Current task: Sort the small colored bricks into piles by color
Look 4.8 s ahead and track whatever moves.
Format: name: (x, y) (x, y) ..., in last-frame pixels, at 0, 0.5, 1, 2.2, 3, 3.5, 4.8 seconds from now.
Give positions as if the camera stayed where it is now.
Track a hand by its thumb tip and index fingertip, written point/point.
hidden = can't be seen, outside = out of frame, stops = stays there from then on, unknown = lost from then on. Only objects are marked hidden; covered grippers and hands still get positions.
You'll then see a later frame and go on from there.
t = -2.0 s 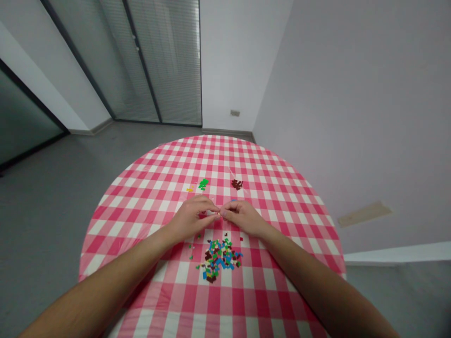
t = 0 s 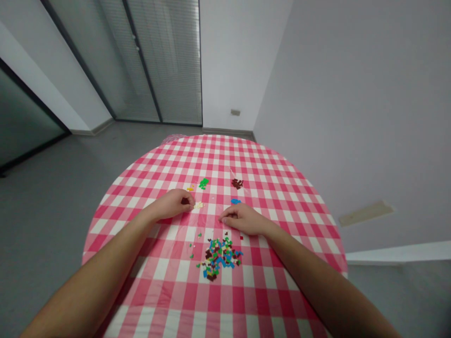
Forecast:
small green brick: (191, 244) (191, 244) (191, 245) (206, 230) (201, 193) stops
left hand: (190, 207)/(192, 210) (193, 207)/(194, 208) (190, 248)/(189, 244) (205, 235)/(203, 236) (201, 196)/(200, 196) (198, 197)/(201, 199) (198, 194)/(197, 196)
right hand: (222, 221)/(218, 224) (223, 227)/(218, 228) (216, 231)/(212, 230) (219, 230)/(214, 231) stops

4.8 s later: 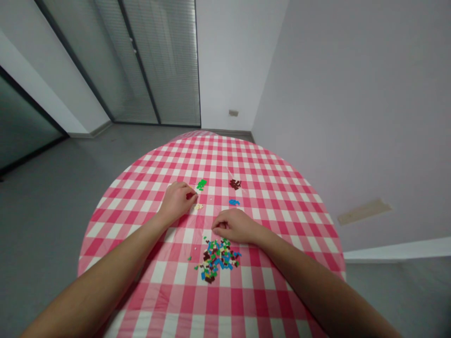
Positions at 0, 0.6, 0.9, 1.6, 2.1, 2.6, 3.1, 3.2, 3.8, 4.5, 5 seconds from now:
small green brick: (205, 238) (205, 238) (205, 238) (204, 230) (216, 207) (213, 206) (203, 195) (198, 192) stops
left hand: (195, 195)/(195, 198) (193, 198)/(196, 196) (193, 198)/(199, 197) (198, 196)/(201, 198) (215, 209)/(216, 213) (210, 207)/(214, 206) (201, 198)/(203, 197) (197, 193)/(199, 192) stops
right hand: (216, 230)/(213, 232) (216, 232)/(212, 232) (208, 237)/(206, 238) (205, 230)/(205, 233) (219, 208)/(216, 209) (216, 209)/(214, 209) (218, 208)/(213, 207) (218, 208)/(213, 207) (219, 209)/(212, 209) (229, 228)/(222, 233) (224, 229)/(219, 233)

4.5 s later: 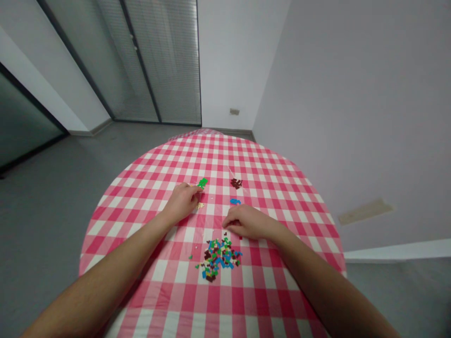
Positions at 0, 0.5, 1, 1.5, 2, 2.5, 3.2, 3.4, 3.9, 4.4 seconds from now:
small brown brick: (225, 234) (222, 232) (240, 189) (239, 188) (237, 187) (237, 187) (237, 187) (237, 187) hidden hidden
small cream brick: hidden hidden hidden hidden hidden (221, 233) (217, 212) (216, 213) (196, 204) (195, 205)
left hand: (198, 194)/(203, 192) (197, 194)/(201, 192) (197, 198)/(202, 200) (197, 201)/(203, 203) (200, 217)/(210, 221) (205, 231)/(211, 237) (215, 212)/(217, 215) (215, 213)/(217, 216) (195, 205)/(195, 211) (188, 205)/(186, 212)
right hand: (230, 228)/(223, 232) (225, 228)/(220, 232) (243, 190)/(239, 190) (243, 191)/(238, 191) (235, 231)/(229, 234) (227, 232)/(221, 236) (216, 212)/(216, 212) (217, 214)/(216, 214) (213, 227)/(210, 227) (213, 226)/(214, 230)

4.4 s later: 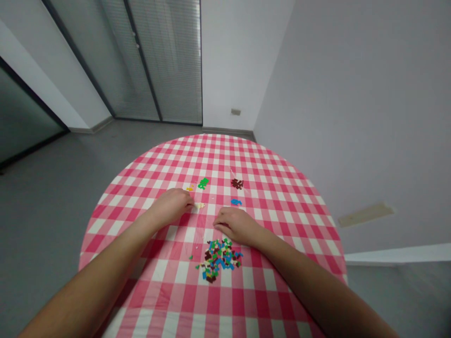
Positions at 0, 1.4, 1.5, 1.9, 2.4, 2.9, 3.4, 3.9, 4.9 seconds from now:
small green brick: hidden hidden hidden (213, 245) (213, 240) (215, 216) (208, 203) (199, 193) (199, 188)
left hand: (189, 205)/(187, 212) (197, 233)/(200, 239) (197, 239)/(200, 245) (199, 240)/(201, 245) (204, 231)/(208, 236) (213, 218)/(213, 220) (205, 204)/(206, 205) (199, 194)/(196, 198) (197, 194)/(200, 197)
right hand: (215, 227)/(215, 230) (217, 225)/(214, 227) (217, 231)/(213, 232) (218, 246)/(210, 249) (216, 244)/(213, 245) (217, 219)/(221, 217) (219, 214)/(222, 213) (222, 214)/(221, 214) (228, 234)/(222, 237)

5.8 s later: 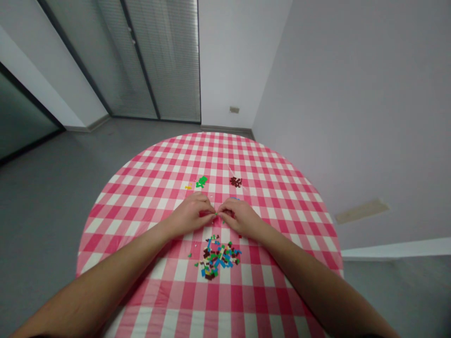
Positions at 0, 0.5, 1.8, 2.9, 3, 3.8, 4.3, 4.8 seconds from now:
small green brick: (216, 213) (197, 190) (197, 189) (197, 186) (197, 186) hidden hidden hidden
small green brick: hidden hidden hidden (218, 211) (218, 211) (197, 188) stops
left hand: (216, 215)/(216, 219) (196, 191)/(196, 194) (195, 192)/(199, 194) (217, 210)/(218, 214) (217, 210)/(218, 214) (194, 191)/(197, 194) stops
right hand: (220, 215)/(218, 217) (222, 213)/(217, 212) (224, 220)/(222, 224) (219, 213)/(218, 214) (219, 213)/(217, 214) (221, 210)/(216, 210) (222, 220)/(216, 222) (220, 239)/(216, 239)

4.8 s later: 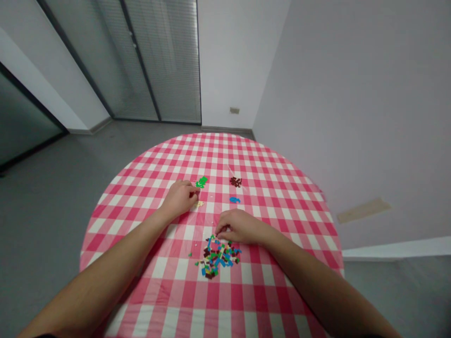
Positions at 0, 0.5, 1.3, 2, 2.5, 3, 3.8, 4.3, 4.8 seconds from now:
small brown brick: (217, 236) (242, 190) (240, 188) (237, 187) (237, 187) (237, 187) (237, 187) hidden hidden
small brown brick: hidden hidden hidden hidden (211, 236) (212, 221) (215, 214) (242, 188) (242, 189)
left hand: (195, 193)/(200, 193) (194, 194)/(198, 197) (195, 196)/(199, 200) (205, 238)/(205, 244) (207, 239)/(209, 242) (210, 222)/(213, 223) (214, 216)/(209, 218) stops
right hand: (219, 238)/(215, 238) (243, 190)/(240, 191) (244, 191)/(238, 190) (235, 198)/(230, 199) (235, 198)/(231, 198) (232, 202)/(226, 201) (217, 217)/(213, 217) (244, 190)/(241, 190) (245, 191)/(240, 190)

